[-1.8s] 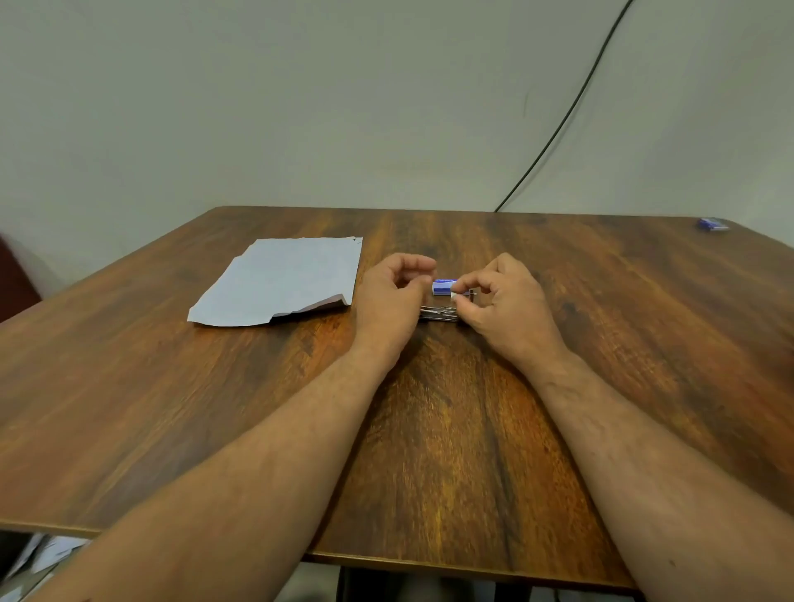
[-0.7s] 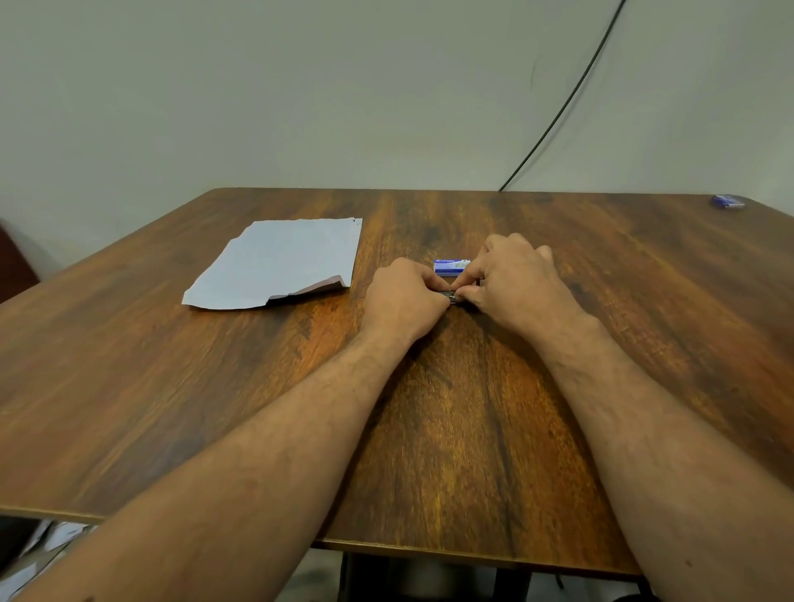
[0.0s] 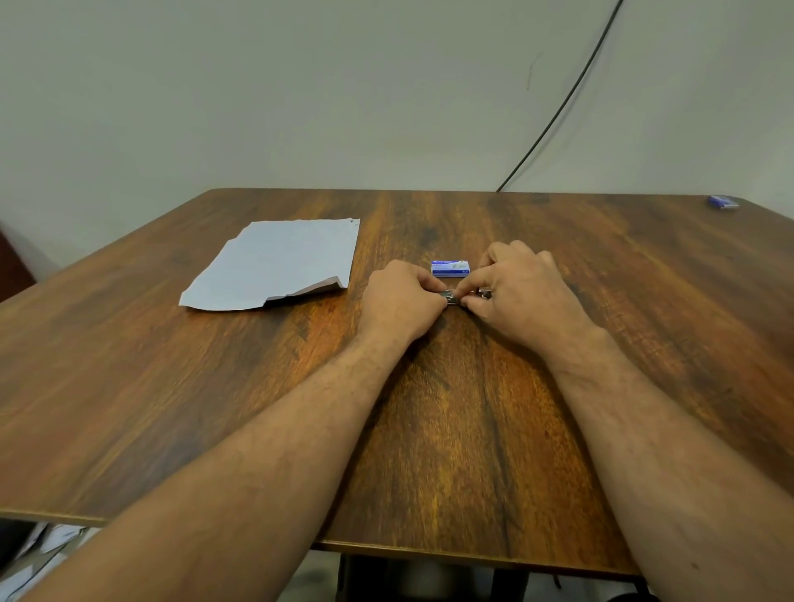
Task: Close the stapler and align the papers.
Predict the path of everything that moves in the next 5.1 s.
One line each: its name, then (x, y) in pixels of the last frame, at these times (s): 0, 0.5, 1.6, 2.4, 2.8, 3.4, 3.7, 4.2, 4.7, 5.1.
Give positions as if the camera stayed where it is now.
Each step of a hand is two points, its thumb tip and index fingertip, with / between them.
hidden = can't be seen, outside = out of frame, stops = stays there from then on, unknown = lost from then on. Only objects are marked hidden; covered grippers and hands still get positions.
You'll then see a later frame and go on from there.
left hand: (443, 290)/(443, 282) (442, 287)/(443, 280) (461, 298)/(460, 287) (463, 303)/(461, 290) (448, 307)/(457, 285) (445, 312)/(432, 270) (441, 313)/(430, 275) (442, 316)/(432, 278) (438, 319)/(434, 280) (433, 314)/(437, 275)
right hand: (461, 292)/(451, 289) (465, 286)/(443, 279) (465, 282)/(481, 280) (477, 296)/(457, 298) (479, 285)/(457, 275) (462, 293)/(453, 286) (470, 289)/(461, 281) (459, 297)/(455, 297) (460, 300)/(454, 292) (459, 287)/(450, 287)

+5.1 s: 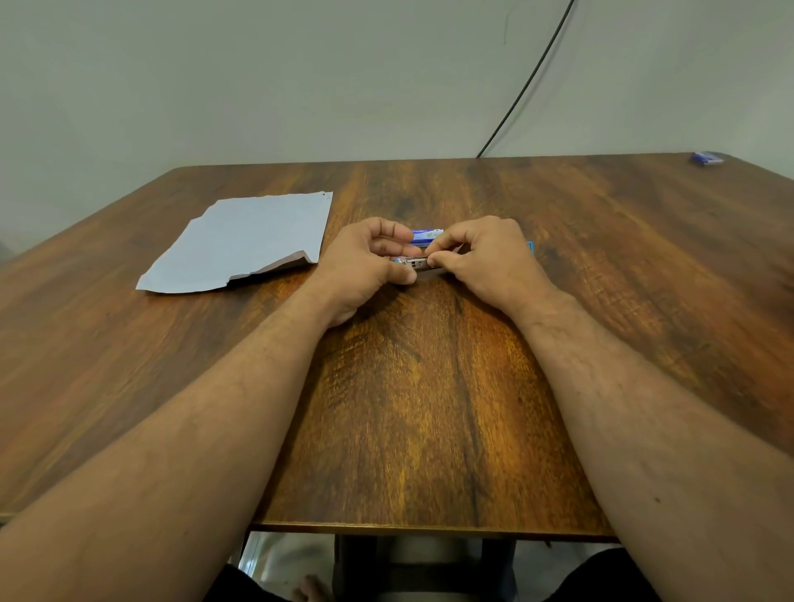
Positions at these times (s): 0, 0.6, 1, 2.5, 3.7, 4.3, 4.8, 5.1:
small blue and silver stapler: (422, 263) (429, 256) (426, 249) (411, 229) (441, 223) (447, 248) (446, 256) (442, 253)
white printed papers: (243, 240) (243, 240) (243, 240) (243, 240) (243, 240) (243, 240) (247, 250) (249, 256)
left hand: (407, 284)/(409, 244) (375, 264)/(390, 225) (390, 252)/(397, 228) (397, 243)/(407, 213) (383, 224)/(393, 222) (364, 260)/(350, 225) (361, 263)/(345, 249) (364, 225)/(347, 219)
right hand: (432, 254)/(423, 255) (468, 259)/(443, 240) (452, 247)/(445, 241) (415, 242)/(408, 199) (415, 231)/(444, 241) (420, 266)/(438, 238) (419, 260)/(432, 225) (413, 250)/(422, 234)

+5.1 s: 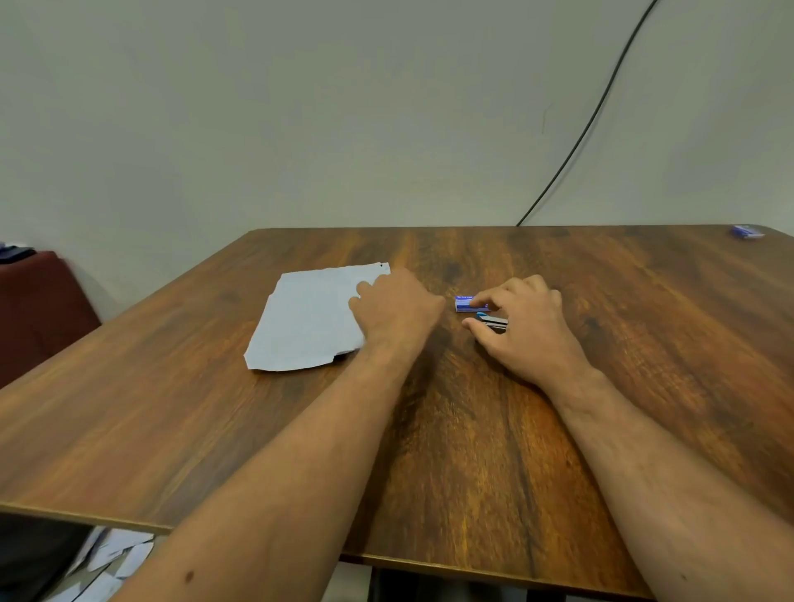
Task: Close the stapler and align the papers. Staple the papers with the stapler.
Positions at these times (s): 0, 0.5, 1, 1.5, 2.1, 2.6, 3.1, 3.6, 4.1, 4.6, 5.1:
small blue and silver stapler: (493, 323) (535, 329) hidden hidden hidden hidden hidden hidden hidden hidden hidden
white printed papers: (325, 315) (343, 306) (425, 225) (449, 328) (439, 327) (443, 323) (445, 346) (440, 359) (451, 359) (457, 365) (456, 368)
left hand: (424, 294)/(408, 287) (400, 322)/(393, 312) (379, 250)/(391, 226) (403, 318)/(404, 294) (400, 320)/(402, 298) (398, 313)/(402, 301) (407, 333)/(409, 303) (389, 309)/(400, 305) (399, 331)/(398, 295) (410, 320)/(409, 318) (410, 322)/(411, 317)
right hand: (466, 317)/(473, 303) (432, 331)/(428, 324) (494, 224)/(477, 240) (491, 304)/(480, 297) (491, 328)/(477, 315) (496, 316)/(488, 302) (497, 318)/(486, 305) (502, 307)/(490, 320) (501, 327)/(514, 286) (504, 327)/(503, 304) (496, 330)/(494, 317)

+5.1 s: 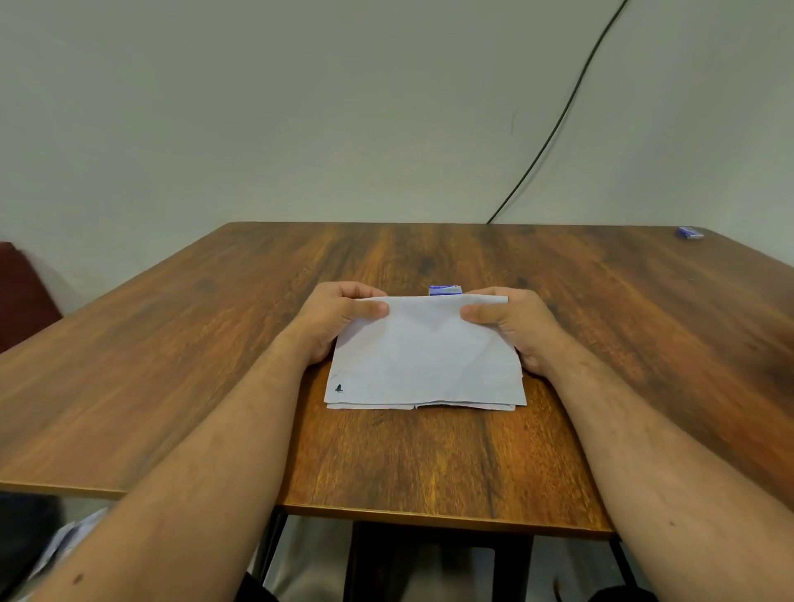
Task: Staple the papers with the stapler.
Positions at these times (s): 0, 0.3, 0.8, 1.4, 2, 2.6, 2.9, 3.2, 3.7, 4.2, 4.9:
white printed papers: (427, 351) (429, 355) (431, 357) (430, 358) (423, 350) (430, 338) (431, 333) (418, 335) (422, 320) (427, 278) (410, 263)
left hand: (384, 310)/(385, 306) (400, 293)/(396, 300) (427, 305)/(426, 310) (433, 310)/(426, 312) (400, 300)/(398, 305) (377, 292)/(374, 288) (375, 294)/(372, 276) (365, 288)/(363, 273) (373, 283)/(370, 273) (384, 295)/(345, 257) (372, 293)/(381, 266)
right hand: (464, 317)/(463, 306) (462, 316)/(463, 309) (461, 294)/(456, 302) (475, 283)/(461, 295) (473, 293)/(467, 294) (489, 289)/(484, 286) (493, 284)/(487, 281) (486, 285)/(481, 284) (467, 298)/(464, 291) (477, 297)/(478, 286) (489, 286)/(475, 287)

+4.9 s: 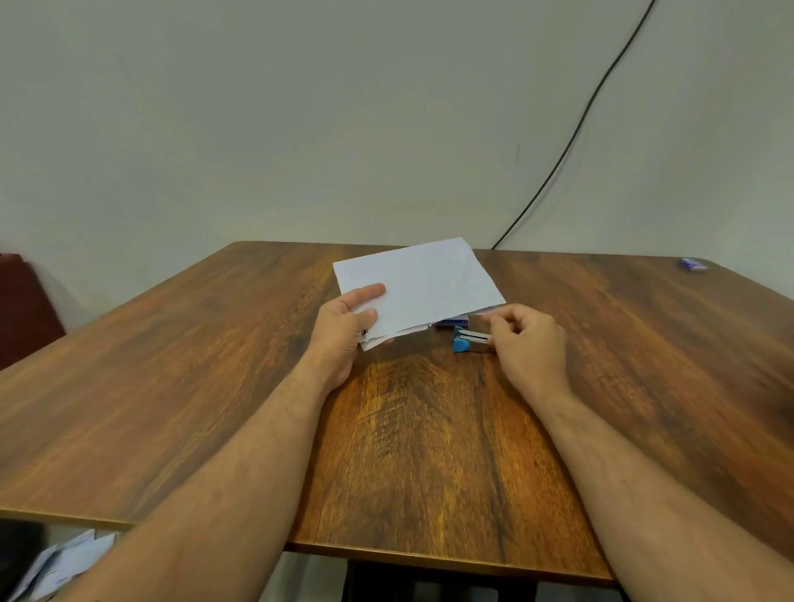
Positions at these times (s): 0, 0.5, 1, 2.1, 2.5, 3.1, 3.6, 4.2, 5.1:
small blue and silver stapler: (473, 340) (465, 342) (431, 312) (422, 338) (435, 337) (430, 341) (432, 342) (444, 336) (443, 337)
white printed papers: (418, 289) (416, 284) (404, 277) (424, 266) (432, 268) (437, 271) (440, 273) (420, 289) (422, 282)
left hand: (379, 317)/(390, 291) (394, 325)/(389, 287) (387, 324)/(384, 285) (396, 322)/(397, 274) (402, 329)/(402, 275) (402, 331)/(407, 279) (404, 332)/(409, 281) (403, 310)/(400, 300) (404, 310)/(403, 297)
right hand: (497, 314)/(483, 314) (469, 345)/(469, 325) (424, 322)/(433, 295) (409, 315)/(438, 308) (417, 309)/(413, 327) (413, 304)/(411, 332) (417, 307)/(413, 333) (428, 297)/(427, 321) (430, 299)/(428, 324)

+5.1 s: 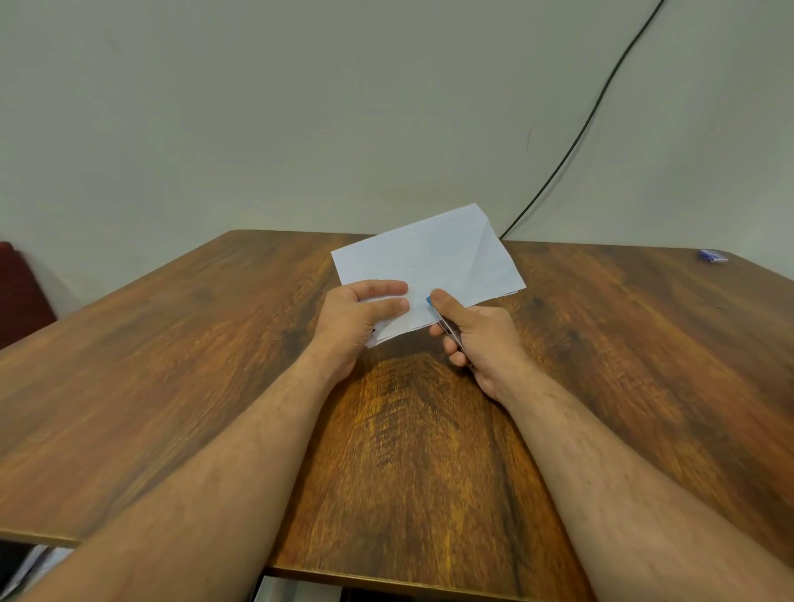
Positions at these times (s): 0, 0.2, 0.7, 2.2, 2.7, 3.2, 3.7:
small blue and silver stapler: (450, 331) (450, 331) (449, 331) (485, 321) (484, 324) (496, 298) (456, 307)
white printed papers: (427, 271) (428, 270) (428, 271) (412, 281) (413, 280) (419, 283) (372, 333)
left hand: (407, 302)/(405, 287) (407, 302)/(405, 288) (407, 303)/(405, 289) (384, 317)/(392, 297) (384, 317)/(389, 295) (394, 316)/(390, 278) (438, 364)/(428, 313)
right hand: (435, 290)/(432, 317) (436, 290)/(433, 317) (435, 290)/(432, 317) (474, 283)/(473, 305) (474, 287)/(470, 311) (463, 302)/(482, 301) (431, 330)/(441, 323)

